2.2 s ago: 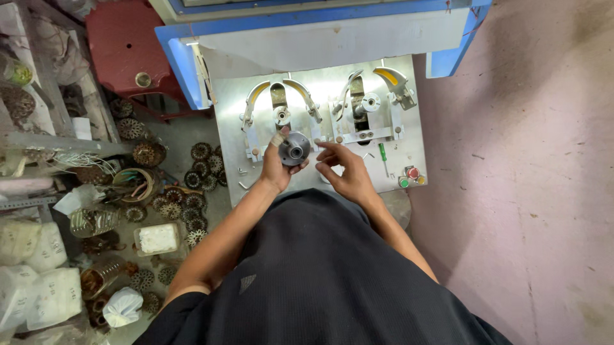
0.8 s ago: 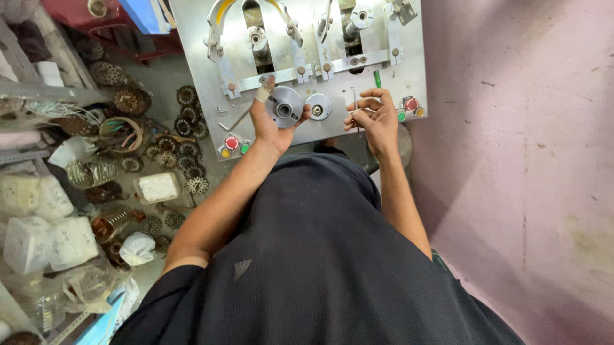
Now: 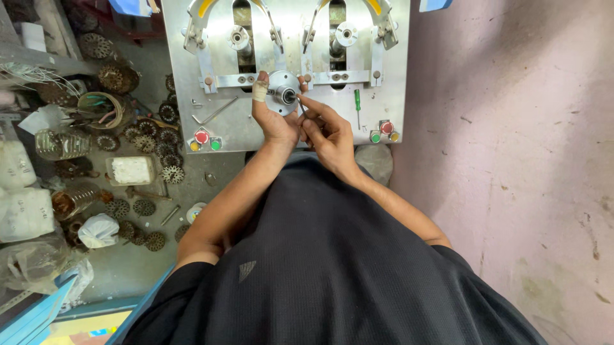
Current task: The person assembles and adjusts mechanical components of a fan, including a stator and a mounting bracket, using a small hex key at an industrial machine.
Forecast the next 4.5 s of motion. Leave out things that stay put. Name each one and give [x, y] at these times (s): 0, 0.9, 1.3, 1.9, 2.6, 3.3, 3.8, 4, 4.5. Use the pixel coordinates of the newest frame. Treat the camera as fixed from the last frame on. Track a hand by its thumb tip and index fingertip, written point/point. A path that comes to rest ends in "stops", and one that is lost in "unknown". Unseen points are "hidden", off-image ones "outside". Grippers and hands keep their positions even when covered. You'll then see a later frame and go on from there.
round steel die with central hub: [283, 93] [244, 115] [240, 135] [229, 138] [227, 128] [240, 125] [271, 130] [288, 127] [309, 112]
small hex key: [302, 107] [240, 124] [235, 131] [214, 153] [209, 140] [254, 109] [346, 102] hidden hidden
left hand: [259, 76]/[282, 75] [231, 84]/[245, 92] [235, 106]/[253, 129] [227, 108]/[240, 127] [226, 99]/[237, 121] [231, 95]/[251, 114] [266, 101]/[285, 120] [280, 100]/[296, 117] [296, 83]/[317, 93]
right hand: [306, 123]/[300, 97] [258, 133]/[234, 114] [242, 131]/[243, 125] [209, 153]/[207, 138] [200, 147]/[210, 122] [256, 120]/[250, 117] [346, 106]/[348, 105] [345, 103]/[346, 98] [312, 115]/[320, 100]

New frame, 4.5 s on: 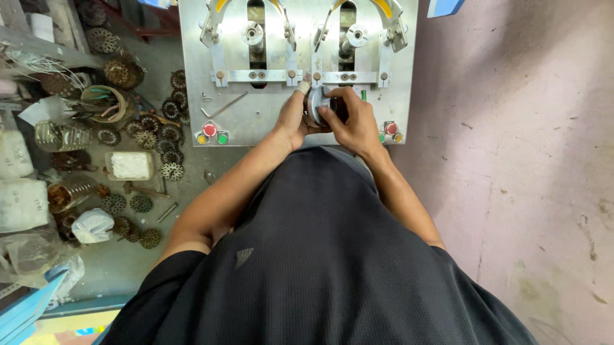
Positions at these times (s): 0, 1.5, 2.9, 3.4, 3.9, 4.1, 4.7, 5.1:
round steel die with central hub: [318, 106] [268, 97] [231, 102] [230, 106] stops
small hex key: hidden [324, 82] [221, 115] [235, 105] [227, 118] [213, 108] [216, 101] [221, 101]
left hand: [306, 77]/[325, 90] [250, 78]/[271, 92] [221, 82]/[238, 91] [218, 81]/[237, 95] [216, 78]/[238, 92] [215, 79]/[236, 96] [216, 81]/[236, 92] [216, 82]/[234, 97]
right hand: [322, 108]/[330, 94] [318, 86]/[321, 73] [205, 105]/[193, 101] [192, 106]/[205, 100] [193, 112]/[200, 102] [190, 108]/[187, 106] [211, 106]/[199, 89] [215, 113]/[200, 99]

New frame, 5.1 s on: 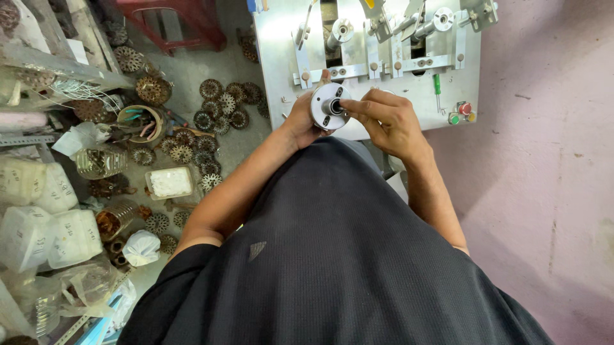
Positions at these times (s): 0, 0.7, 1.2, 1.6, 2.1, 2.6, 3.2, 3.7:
round steel die with central hub: [331, 106] [325, 93] [310, 96] [321, 112] [369, 109] [395, 95] [403, 25] [387, 5]
left hand: [322, 83]/[338, 95] [307, 69]/[326, 77] [298, 72]/[312, 87] [330, 95]/[317, 100] [385, 102]/[365, 78] [413, 87]/[385, 71] [423, 38]/[398, 9] [419, 27]/outside
right hand: [353, 113]/[343, 100] [344, 106]/[348, 89] [355, 101]/[357, 98] [338, 99]/[344, 93] [371, 103]/[367, 98] [398, 86]/[388, 81] [411, 12]/[400, 4] outside

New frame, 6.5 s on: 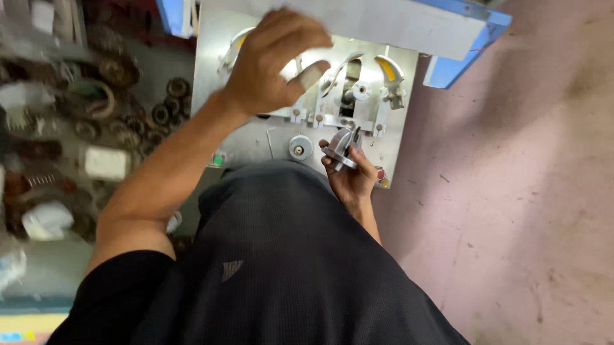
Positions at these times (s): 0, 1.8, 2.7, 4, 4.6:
slotted domed steel die: [341, 150] [199, 181] [10, 291] [51, 190] [144, 185]
pale fan stator with shaft: hidden [159, 183] outside hidden [119, 173]
left hand: [321, 62]/[320, 43] [158, 181]/[156, 182] outside unknown
right hand: [354, 147]/[345, 135] [201, 184]/[198, 176] [32, 286]/outside [38, 183]/[50, 173] [141, 179]/[152, 172]

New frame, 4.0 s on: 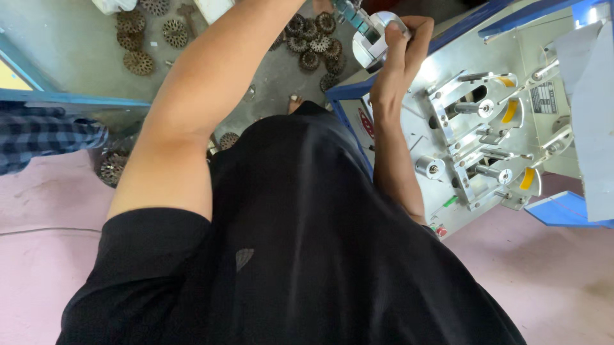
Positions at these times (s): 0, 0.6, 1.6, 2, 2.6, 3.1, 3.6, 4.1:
slotted domed steel die: [378, 40] [399, 105] [452, 171] [394, 145] [303, 107] [290, 74] [274, 67] [264, 49]
pale fan stator with shaft: hidden [387, 75] [440, 149] [317, 132] [251, 119] [244, 88] [245, 81] [245, 81]
right hand: [395, 30]/[397, 32] [414, 103]/[414, 104] [461, 169]/[464, 167] [391, 148]/[400, 135] [299, 100]/[300, 99] [286, 67]/[287, 68] [272, 66]/[268, 63] [266, 50]/[263, 42]

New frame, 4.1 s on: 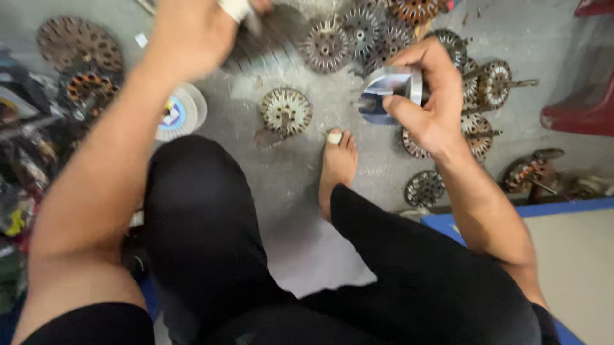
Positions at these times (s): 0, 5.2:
slotted domed steel die: [391, 94] [411, 187]
dark fan stator with shaft: [264, 38] [250, 21]
right hand: [394, 100]/[403, 74] [416, 187]/[425, 179]

